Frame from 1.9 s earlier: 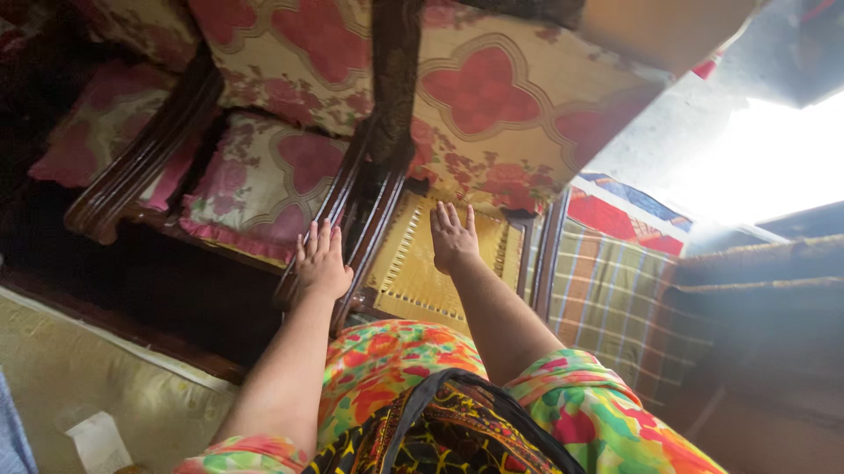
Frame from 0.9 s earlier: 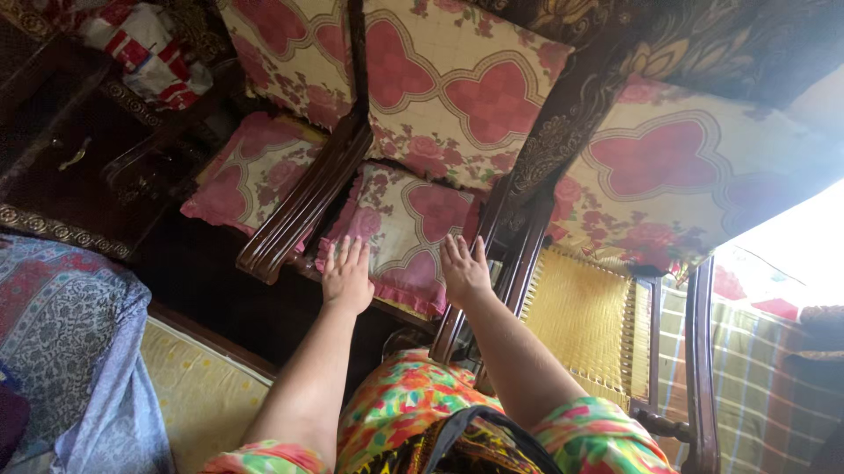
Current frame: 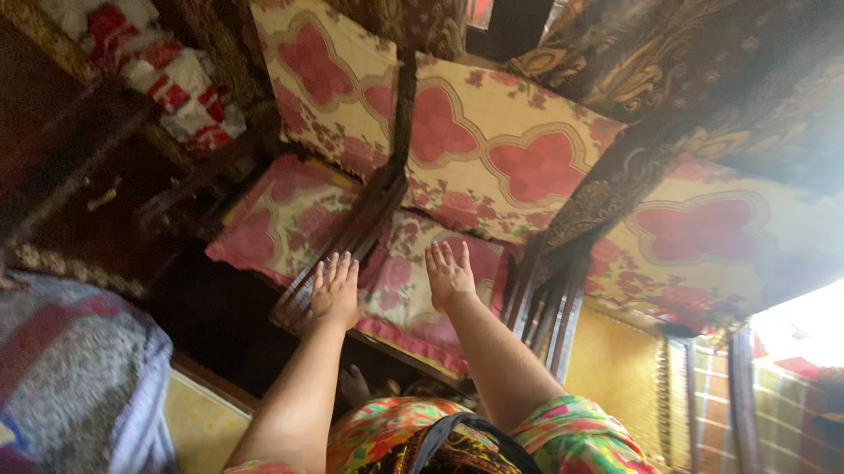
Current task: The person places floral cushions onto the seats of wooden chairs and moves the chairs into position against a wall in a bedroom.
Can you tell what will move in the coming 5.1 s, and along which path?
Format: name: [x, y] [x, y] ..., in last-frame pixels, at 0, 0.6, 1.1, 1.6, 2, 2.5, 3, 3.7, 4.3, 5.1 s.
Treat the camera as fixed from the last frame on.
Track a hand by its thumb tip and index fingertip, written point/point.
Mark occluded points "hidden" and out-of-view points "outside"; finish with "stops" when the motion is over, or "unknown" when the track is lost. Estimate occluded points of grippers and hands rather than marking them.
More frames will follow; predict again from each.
wooden armchair with floral seat cushion: [306, 169] [306, 169] [306, 169] [306, 169] [306, 169] [306, 169] [306, 169] [306, 169] [322, 152] [314, 140]
left hand: [354, 294]/[354, 258] [293, 259]/[296, 222] [275, 261]/[266, 228] [248, 244]/[241, 210] [193, 210]/[194, 177] [161, 201]/[165, 167] [186, 145]/[188, 111] [267, 50]/[275, 13] [301, 48]/[313, 9] [306, 38]/[314, 0]
right hand: [442, 285]/[430, 246] [382, 265]/[374, 225] [356, 233]/[348, 195] [332, 215]/[322, 180] [275, 184]/[271, 143] [248, 166]/[248, 126] [249, 80]/[257, 40] [337, 68]/[352, 28] [331, 55]/[357, 27] [337, 58]/[358, 25]

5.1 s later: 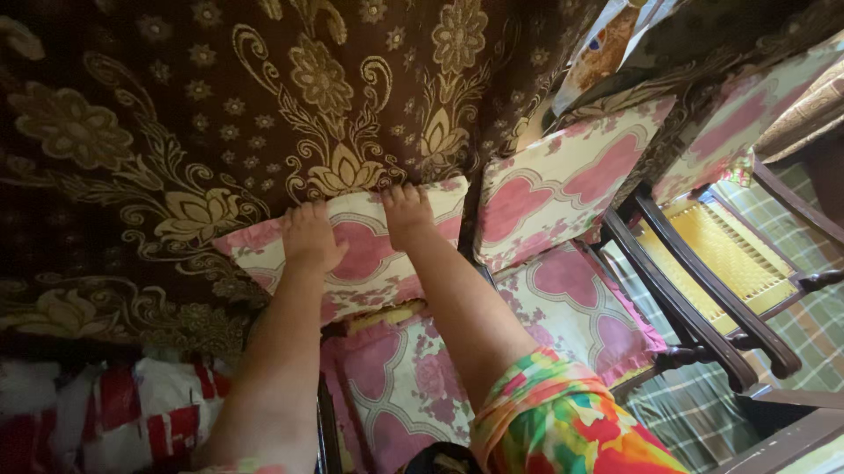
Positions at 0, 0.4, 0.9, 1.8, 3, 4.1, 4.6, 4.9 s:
wooden armchair with floral seat cushion: [380, 316] [381, 318] [377, 332] [365, 316] [386, 333] stops
left hand: [344, 243]/[317, 201] [348, 248]/[318, 205] [335, 270]/[303, 225] [333, 258]/[299, 207] [370, 378]/[344, 332] outside outside/[337, 463] outside/[324, 464]
right hand: [401, 235]/[389, 188] [404, 239]/[391, 191] [395, 256]/[380, 203] [382, 244]/[372, 189] [434, 349]/[417, 313] [505, 449]/[505, 427] [505, 434]/[493, 400] [516, 430]/[516, 390]

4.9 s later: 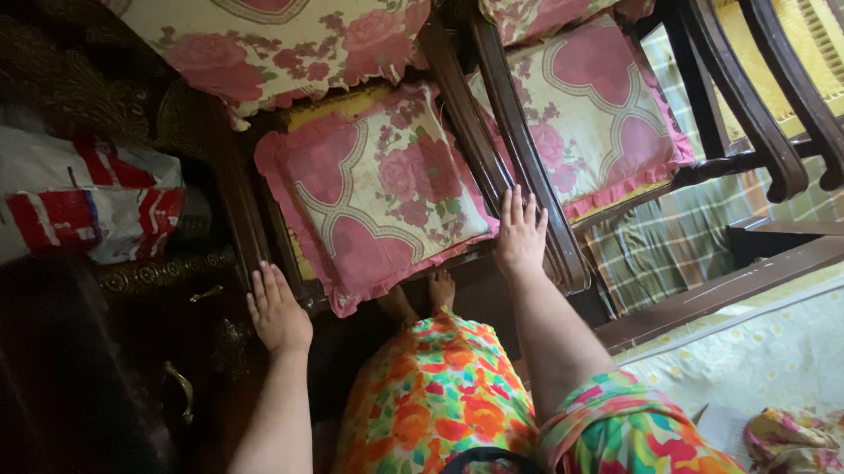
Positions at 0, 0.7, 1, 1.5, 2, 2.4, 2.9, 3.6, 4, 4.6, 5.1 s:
left hand: [288, 301]/[272, 264] [284, 297]/[270, 268] [284, 302]/[271, 271] [281, 315]/[251, 288] [341, 308]/[301, 271] [450, 239]/[447, 185] [490, 178]/[506, 116] [489, 170]/[551, 105] [483, 155]/[540, 122] [476, 139]/[540, 115] [470, 146]/[539, 115]
right hand: [504, 235]/[511, 189] [511, 234]/[504, 198] [511, 235]/[506, 201] [514, 236]/[506, 201] [506, 252]/[505, 211] [515, 251]/[517, 204] [551, 211]/[567, 164] [518, 200]/[575, 156] [494, 216]/[567, 182] [496, 218]/[562, 181] [494, 216]/[558, 182]

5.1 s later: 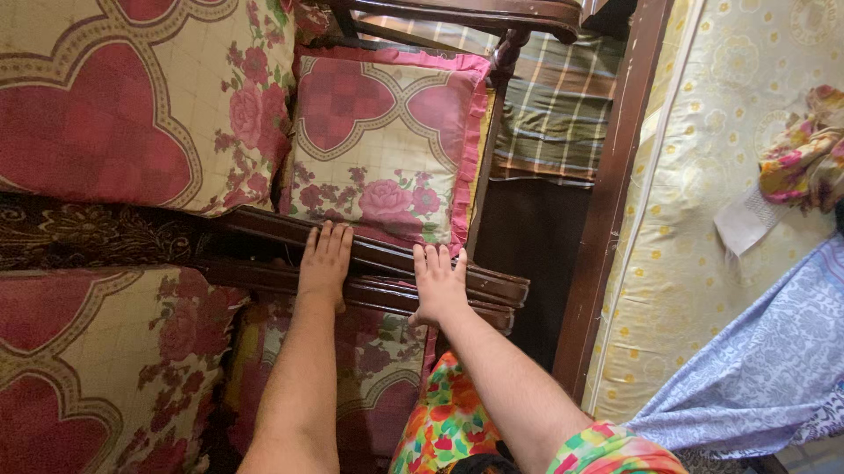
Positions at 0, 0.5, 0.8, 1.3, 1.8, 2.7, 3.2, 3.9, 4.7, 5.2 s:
wooden armchair with floral seat cushion: [290, 125] [293, 131] [285, 140] [286, 147] [285, 141] [294, 136] [277, 125] stops
left hand: [335, 303]/[347, 225] [338, 301]/[348, 227] [340, 293]/[345, 235] [348, 294]/[349, 234] [427, 313]/[435, 254] [421, 331]/[428, 255] [431, 312]/[427, 249] [475, 194]/[440, 129] [493, 122]/[459, 50] outside
right hand: [412, 326]/[420, 244] [412, 325]/[422, 244] [410, 324]/[421, 249] [412, 326]/[421, 251] [456, 330]/[473, 260] [456, 338]/[469, 261] [490, 312]/[497, 254] [525, 139]/[508, 95] [572, 69]/outside outside

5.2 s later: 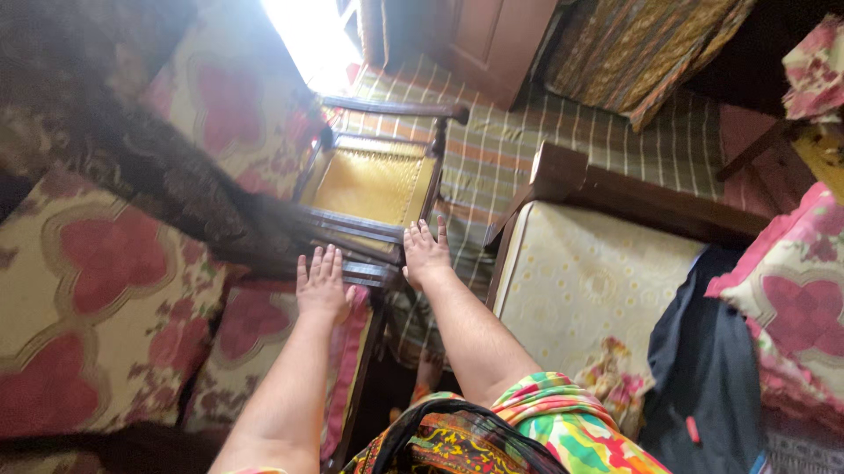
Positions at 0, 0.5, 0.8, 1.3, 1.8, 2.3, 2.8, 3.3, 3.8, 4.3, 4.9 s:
left hand: [354, 288]/[335, 248] [397, 246]/[378, 213] [395, 231]/[378, 200] [387, 185]/[371, 158] [368, 168]/[345, 146] [380, 148]/[348, 136] [368, 145]/[334, 136] [369, 121]/[334, 103] [325, 100]/[290, 78] [284, 89]/[242, 64] [231, 77]/[182, 55]
right hand: [406, 270]/[409, 228] [439, 232]/[440, 194] [450, 223]/[452, 188] [441, 177]/[447, 146] [424, 144]/[417, 116] [415, 112]/[398, 92] [399, 101]/[379, 79] [401, 88]/[379, 71] [359, 68]/[337, 52] [328, 63]/[306, 50] [259, 37]/[223, 15]

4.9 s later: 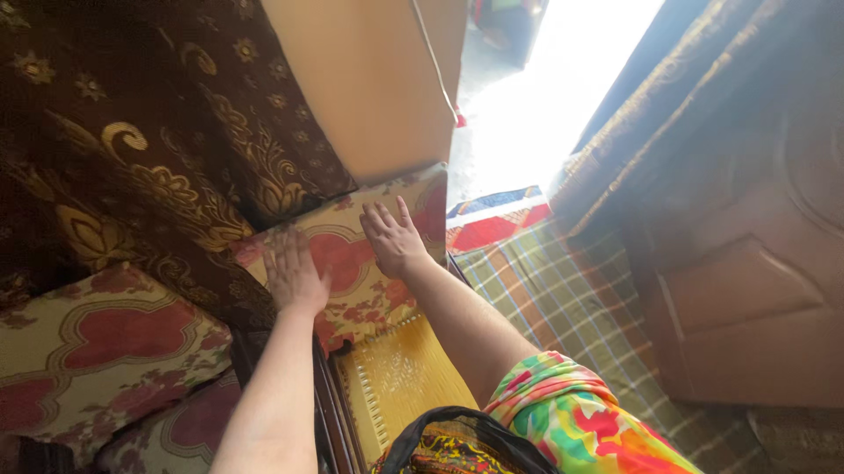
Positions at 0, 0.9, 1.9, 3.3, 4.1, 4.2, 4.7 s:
wooden armchair with yellow woven seat: [376, 332] [380, 314] [376, 338] [356, 339] stops
left hand: [328, 266]/[297, 228] [336, 240]/[305, 218] [317, 262]/[285, 248] [318, 365]/[277, 329] [341, 402]/[306, 365] [343, 410]/[309, 373] [359, 448]/[334, 409]
right hand: [380, 253]/[365, 214] [390, 211]/[375, 183] [379, 254]/[362, 201] [374, 293]/[340, 259] [402, 347]/[380, 309] [405, 361]/[384, 321] [435, 401]/[423, 360]

